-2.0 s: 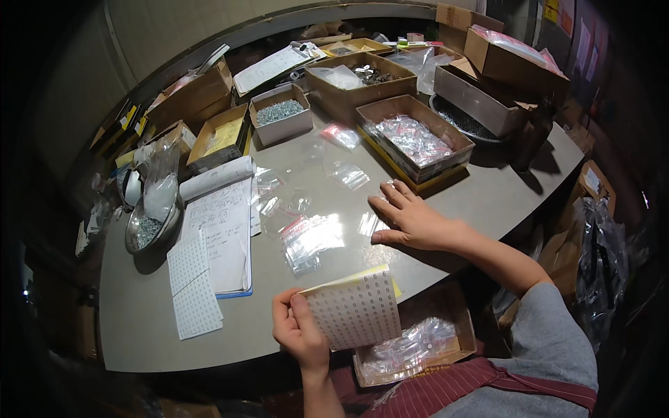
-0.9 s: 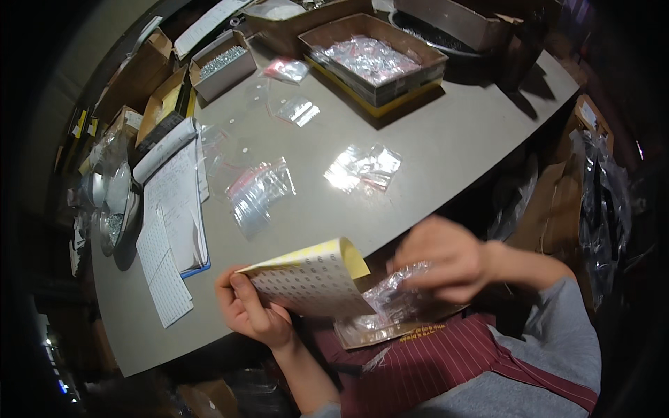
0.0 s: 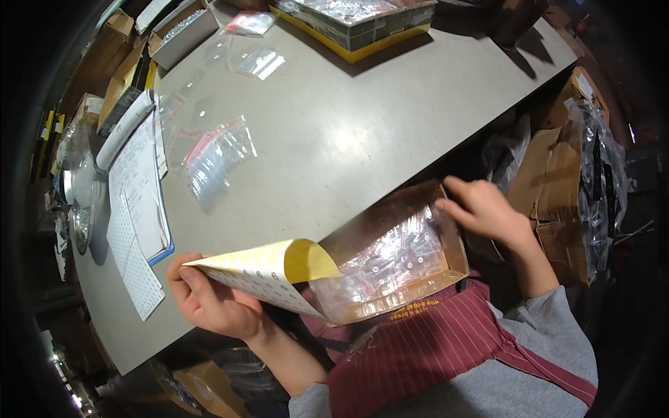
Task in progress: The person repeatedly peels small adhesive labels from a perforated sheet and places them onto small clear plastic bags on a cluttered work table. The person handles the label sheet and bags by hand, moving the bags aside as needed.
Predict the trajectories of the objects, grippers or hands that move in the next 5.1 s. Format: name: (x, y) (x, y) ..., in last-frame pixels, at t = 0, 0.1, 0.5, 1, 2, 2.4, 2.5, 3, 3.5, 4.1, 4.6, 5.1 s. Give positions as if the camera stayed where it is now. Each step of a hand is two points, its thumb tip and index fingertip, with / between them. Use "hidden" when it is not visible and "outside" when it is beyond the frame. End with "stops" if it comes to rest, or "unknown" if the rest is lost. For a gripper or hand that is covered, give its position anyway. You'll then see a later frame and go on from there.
white label sheet with yellow backing: (270, 274) (271, 279) (301, 276) (295, 260) (308, 265) (302, 252) (305, 250) (298, 252) (291, 255) (275, 297) (243, 319) (255, 319)
shallow cardboard box of plastic bags: (391, 256) (390, 257) (377, 271) stops
bunch of small clear plastic bags: (259, 63) (259, 63) (259, 63) (229, 59) (207, 83) (219, 80) (221, 80) (287, 99) (332, 118) (323, 134) (312, 150) (346, 279)
left hand: (179, 272)/(192, 260) (185, 269)/(201, 260) (221, 255)/(230, 248) (224, 266)/(231, 257) (243, 247)/(248, 241) (244, 247)/(249, 241) (246, 247)/(249, 243) (232, 248)/(240, 242) (219, 253)/(231, 246) (198, 254)/(216, 250) (181, 255)/(197, 253) (186, 260)/(204, 255)
right hand: (441, 203)/(451, 193) (435, 205)/(446, 194) (411, 175)/(412, 171) (228, 68)/(227, 46) (226, 82)/(196, 85) (206, 75)/(209, 60) (210, 92)/(207, 72) (301, 106)/(281, 90) (391, 165)/(360, 124) (366, 130)/(343, 99) (303, 164)/(279, 129) (403, 270)/(378, 268)

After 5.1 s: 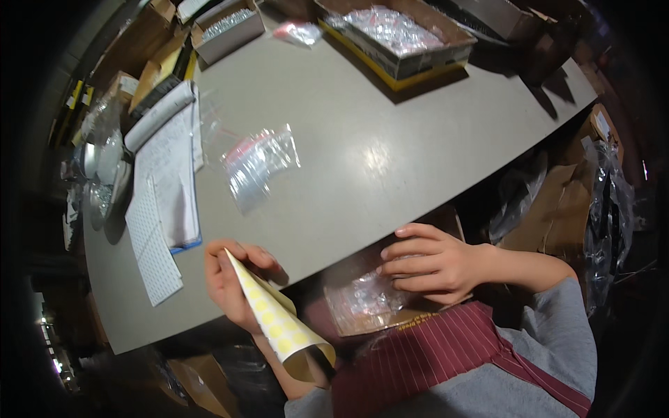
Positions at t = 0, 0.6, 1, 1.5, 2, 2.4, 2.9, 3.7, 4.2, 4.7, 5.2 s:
white label sheet with yellow backing: (278, 319) (319, 262) (313, 260) (320, 253) (318, 243) (314, 246) (302, 249) (284, 252) (285, 255) (284, 266) (292, 265)
small clear zip bag: hidden hidden hidden hidden (254, 151) (261, 142) (285, 115) (300, 88) stops
small clear zip bag: hidden hidden hidden hidden hidden hidden hidden (286, 146) (303, 115) (287, 123) (287, 123)
left hand: (217, 254)/(236, 251) (251, 245)/(257, 240) (285, 244)/(278, 231) (286, 228)/(280, 226) (281, 226)/(275, 222) (283, 226)/(275, 223) (269, 233)/(260, 227) (241, 236)/(238, 233) (242, 238)/(238, 231) (236, 245)/(242, 244) (244, 242)/(250, 242)
right hand: (419, 287)/(397, 283) (377, 249)/(359, 208) (339, 222)/(322, 206) (346, 204)/(329, 195) (291, 144)/(295, 134) (299, 129)/(293, 118) (313, 104)/(311, 95) (284, 165)/(278, 154) (305, 117)/(302, 98) (289, 216)/(271, 206) (288, 220)/(283, 205)

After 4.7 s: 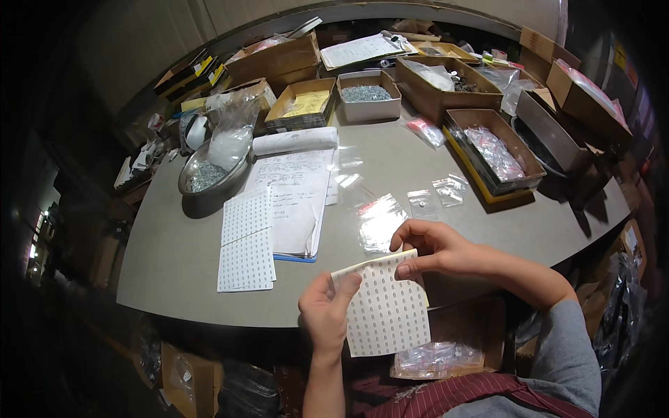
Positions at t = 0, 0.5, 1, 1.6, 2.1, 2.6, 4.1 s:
white label sheet with yellow backing: (384, 304) (387, 306) (391, 311) (392, 301) (393, 298) (388, 298) (399, 299)
small clear zip bag: hidden hidden hidden (384, 206) (384, 212) (408, 218) hidden
right hand: (404, 269)/(390, 257) (397, 272)/(394, 260) (396, 272)/(385, 262) (400, 207)/(404, 199) (398, 210)/(394, 202) (402, 231)/(398, 215) (393, 220)/(394, 211)

